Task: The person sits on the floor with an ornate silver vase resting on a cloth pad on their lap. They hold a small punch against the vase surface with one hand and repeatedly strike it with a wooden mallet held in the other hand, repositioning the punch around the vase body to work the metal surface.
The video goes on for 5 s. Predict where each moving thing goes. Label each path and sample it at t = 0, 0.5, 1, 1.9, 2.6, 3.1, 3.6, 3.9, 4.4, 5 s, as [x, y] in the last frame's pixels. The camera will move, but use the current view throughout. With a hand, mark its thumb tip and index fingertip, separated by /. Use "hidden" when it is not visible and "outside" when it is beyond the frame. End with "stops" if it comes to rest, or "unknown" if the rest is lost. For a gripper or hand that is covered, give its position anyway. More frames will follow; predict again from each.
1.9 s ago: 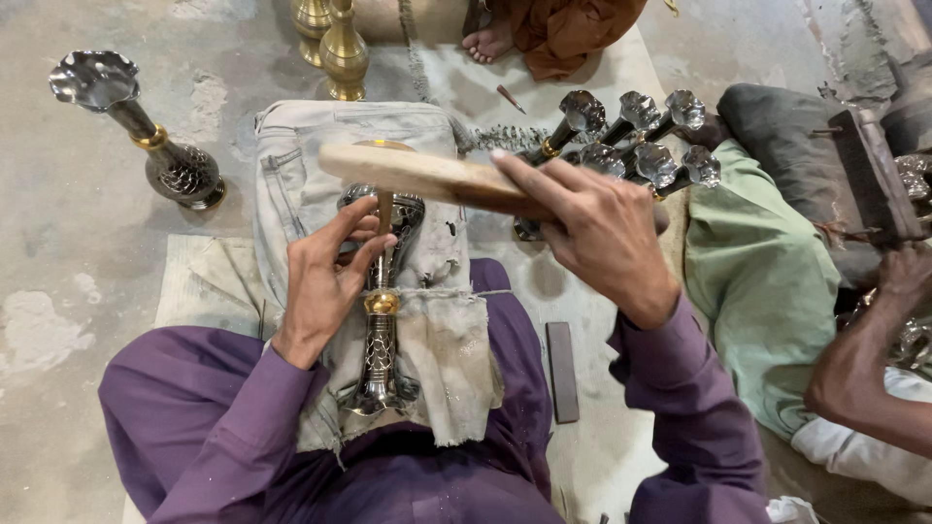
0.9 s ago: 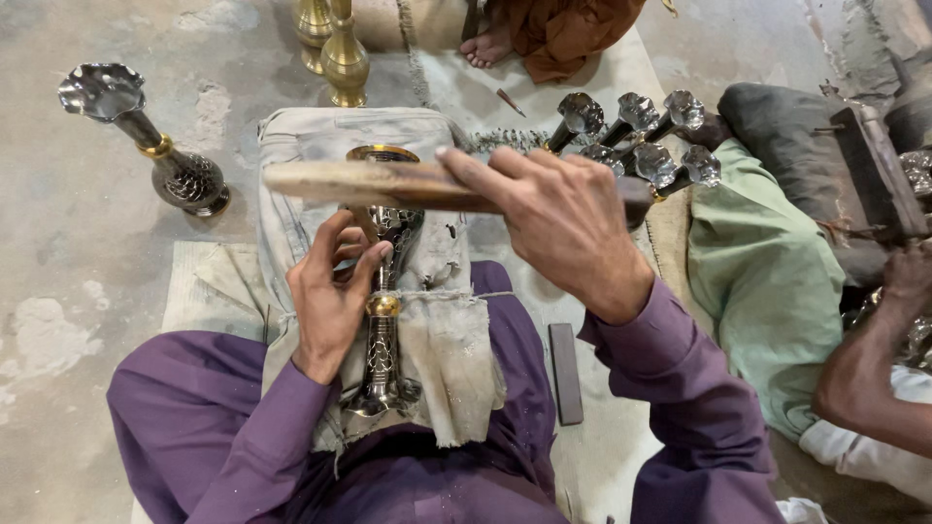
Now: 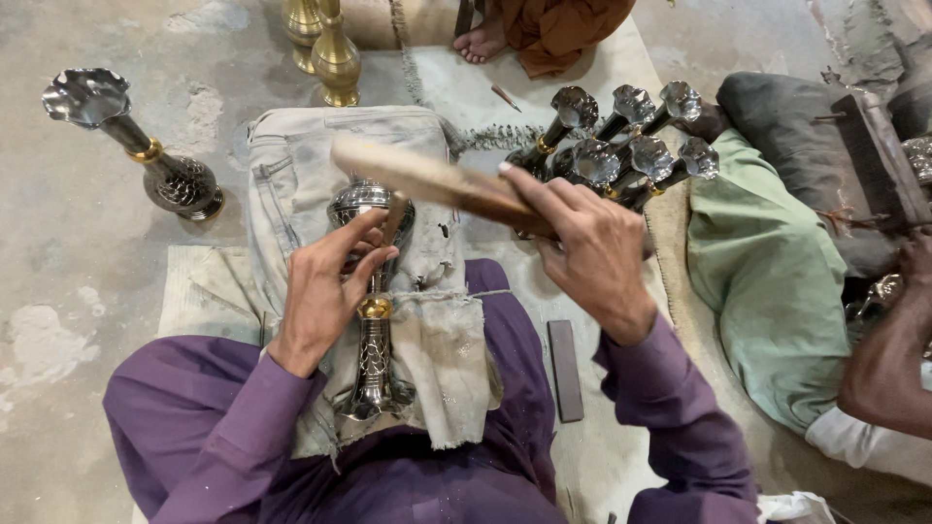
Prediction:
flat wooden mallet: [484, 196] [520, 224] [549, 272] [513, 146] [425, 146] [439, 179] [486, 206] [487, 206] [432, 348] [346, 459]
small wooden-handled punch: [390, 227] [423, 237] [425, 264] [368, 222] [346, 221] [356, 230] [382, 231] [386, 231] [298, 257] [301, 312]
left hand: [389, 252]/[385, 205] [407, 258]/[421, 218] [377, 277]/[425, 243] [366, 252]/[361, 202] [358, 249]/[337, 211] [367, 255]/[349, 211] [371, 257]/[374, 209] [373, 257]/[380, 209] [325, 280]/[303, 248] [330, 331]/[300, 304]
right hand: [533, 229]/[515, 168] [543, 273]/[546, 223] [528, 303]/[542, 277] [529, 232]/[526, 156] [484, 184]/[467, 115] [489, 199]/[448, 137] [520, 230]/[505, 179] [513, 234]/[515, 194] [440, 387]/[432, 343] [411, 446]/[383, 418]

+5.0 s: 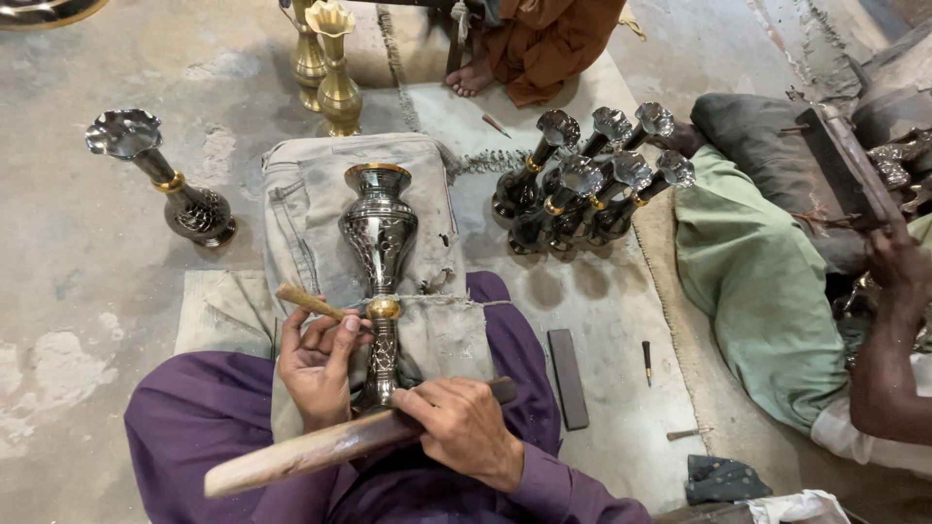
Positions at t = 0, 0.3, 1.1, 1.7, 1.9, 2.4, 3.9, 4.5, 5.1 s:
flat wooden mallet: [364, 435] [375, 407] [461, 217] [447, 164] [420, 151] [377, 153] [413, 138] [481, 161] [491, 208]
small wooden-handled punch: [320, 306] [324, 286] [383, 217] [375, 218] [365, 219] [345, 234] [371, 221] [405, 221] [423, 220]
left hand: [347, 321]/[318, 299] [343, 304]/[314, 277] [383, 245]/[376, 201] [382, 245]/[367, 207] [379, 244]/[357, 210] [371, 250]/[338, 222] [387, 241]/[358, 209] [403, 243]/[400, 203] [415, 240]/[421, 199]
right hand: [423, 424]/[397, 395] [441, 406]/[420, 372] [498, 255]/[495, 205] [505, 204]/[471, 144] [498, 184]/[454, 131] [471, 164]/[409, 131] [504, 171]/[463, 135] [522, 213]/[519, 157] [537, 234]/[527, 202]

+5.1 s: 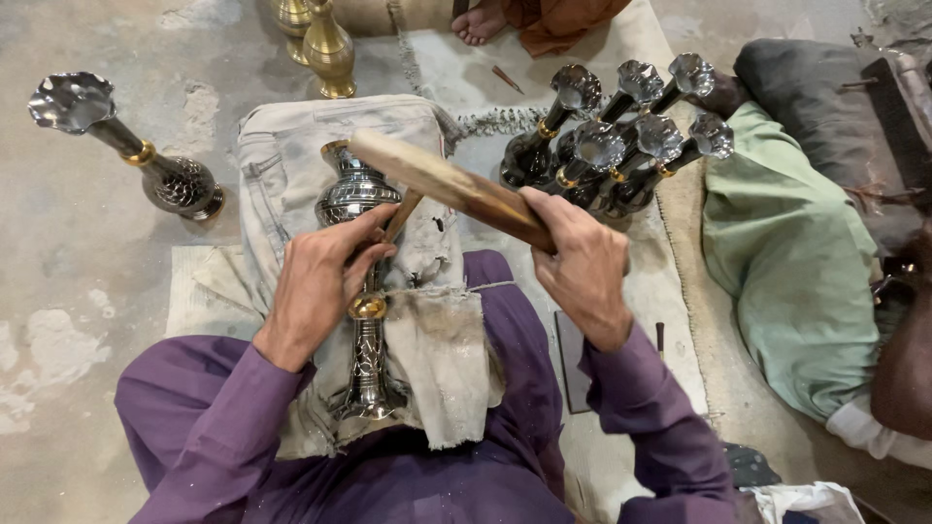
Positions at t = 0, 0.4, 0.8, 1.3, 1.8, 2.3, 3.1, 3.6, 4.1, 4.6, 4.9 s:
flat wooden mallet: [484, 201] [531, 230] [486, 276] [345, 410] [343, 422] [519, 265] [419, 147] [388, 172] [355, 135] [311, 140] [295, 135]
small wooden-handled punch: [396, 223] [420, 236] [371, 228] [299, 310] [299, 293] [318, 224] [326, 223] [310, 239] [292, 241] [279, 243] [280, 243]
left hand: [387, 247]/[393, 198] [400, 261]/[419, 217] [368, 260]/[374, 216] [334, 335]/[306, 307] [323, 313]/[298, 280] [335, 253]/[311, 207] [341, 253]/[315, 210] [334, 257]/[296, 223] [323, 253]/[282, 233] [319, 251]/[272, 233] [316, 250]/[273, 233]
right hand: [538, 232]/[526, 194] [520, 277]/[520, 238] [482, 324]/[491, 301] [401, 437]/[392, 389] [408, 437]/[391, 402] [436, 331]/[450, 321] [486, 189]/[440, 121] [419, 155]/[339, 114] [442, 167]/[380, 92] [373, 119]/[289, 86] [253, 136]/[191, 97]

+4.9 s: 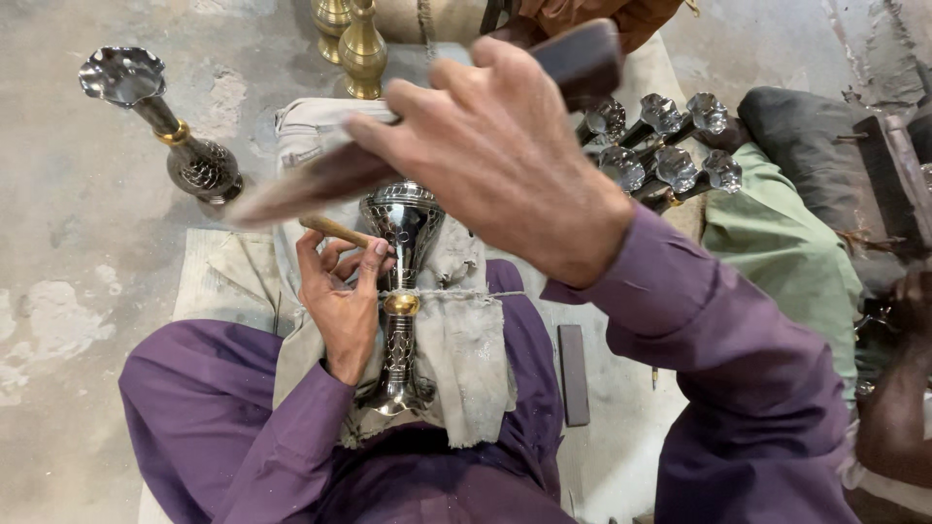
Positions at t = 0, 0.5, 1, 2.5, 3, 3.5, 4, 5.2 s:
flat wooden mallet: [422, 134] [437, 145] [466, 164] [554, 163] [567, 207] [566, 254] [580, 286] [564, 283]
small wooden-handled punch: [344, 233] [350, 234] [363, 236] [433, 221] [468, 228] [479, 241] [480, 256] [493, 253]
left hand: [378, 243]/[336, 223] [382, 244]/[346, 223] [395, 249]/[353, 228] [439, 246]/[426, 203] [457, 253]/[468, 211] [460, 262]/[483, 222] [446, 265]/[483, 236] [467, 258]/[496, 240]
right hand: [386, 131]/[340, 90] [412, 140]/[370, 98] [463, 150]/[413, 115] [594, 219]/[601, 150] [580, 251]/[590, 195] [562, 303]/[574, 259] [548, 318]/[566, 280] [527, 313]/[543, 306]

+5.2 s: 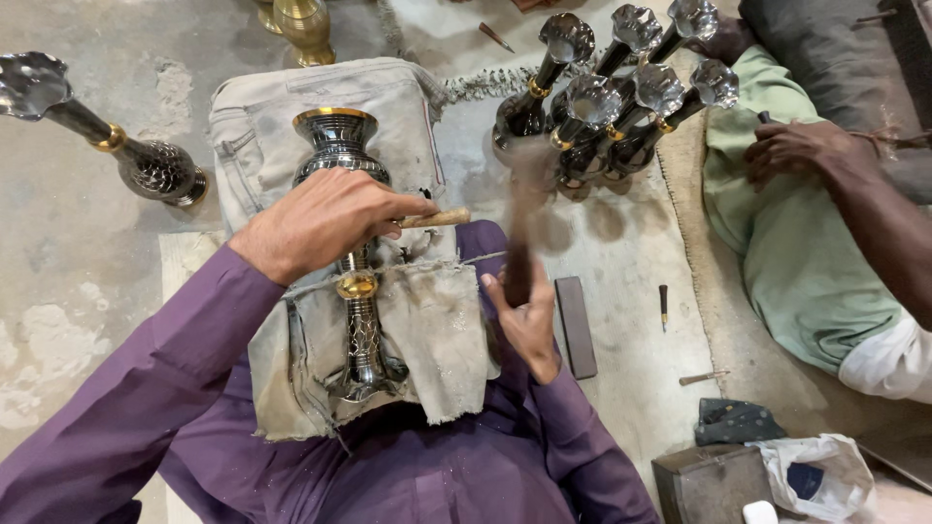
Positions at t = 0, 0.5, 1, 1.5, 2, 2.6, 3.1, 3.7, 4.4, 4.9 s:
flat wooden mallet: [524, 240] [495, 241] [488, 229] [462, 196] [436, 141] [492, 172] [508, 222] [546, 244] [362, 396] [307, 447]
small wooden-handled punch: [427, 220] [421, 217] [399, 208] [344, 206] [349, 206] [395, 187] [420, 205] [415, 230] [311, 265] [282, 297]
left hand: [397, 230]/[429, 204] [383, 219]/[425, 199] [370, 229]/[400, 189] [357, 222]/[328, 183] [361, 219]/[337, 183] [384, 217]/[388, 171] [391, 222]/[415, 189] [385, 241]/[415, 213] [340, 292]/[314, 248] [317, 315]/[287, 283]
right hand: [486, 278]/[505, 268] [490, 275]/[507, 261] [494, 268]/[512, 247] [512, 242]/[500, 188] [526, 179]/[495, 130] [542, 218]/[529, 158] [510, 270]/[527, 219] [496, 286]/[512, 255] [413, 409]/[408, 369] [395, 417]/[363, 392]

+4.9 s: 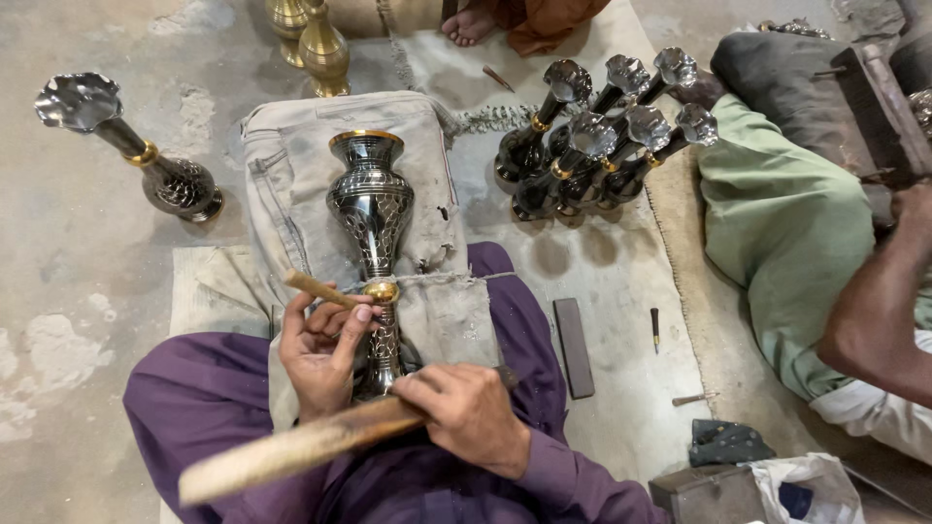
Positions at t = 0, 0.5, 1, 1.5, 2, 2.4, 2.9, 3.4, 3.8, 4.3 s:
flat wooden mallet: [349, 431] [566, 284] [544, 258] [515, 257] [507, 243] [493, 222] [512, 173] [508, 215] [565, 226] [557, 250]
small wooden-handled punch: [328, 293] [412, 204] [449, 228] [448, 227] [426, 215] [398, 198] [409, 198] [434, 208] [434, 218] [435, 233]
left hand: [360, 310]/[332, 280] [405, 232]/[414, 191] [425, 242]/[452, 213] [416, 237]/[448, 212] [410, 235]/[426, 195] [396, 225]/[393, 180] [402, 223]/[404, 179] [413, 230]/[432, 192] [411, 238]/[432, 201] [410, 246]/[440, 215]
right hand: [428, 406]/[402, 380] [473, 312]/[496, 302] [505, 298]/[526, 277] [512, 304]/[524, 279] [528, 294]/[534, 258] [532, 267]/[526, 213] [550, 238]/[536, 172] [538, 278]/[540, 225] [522, 286]/[544, 247] [516, 302]/[528, 273]

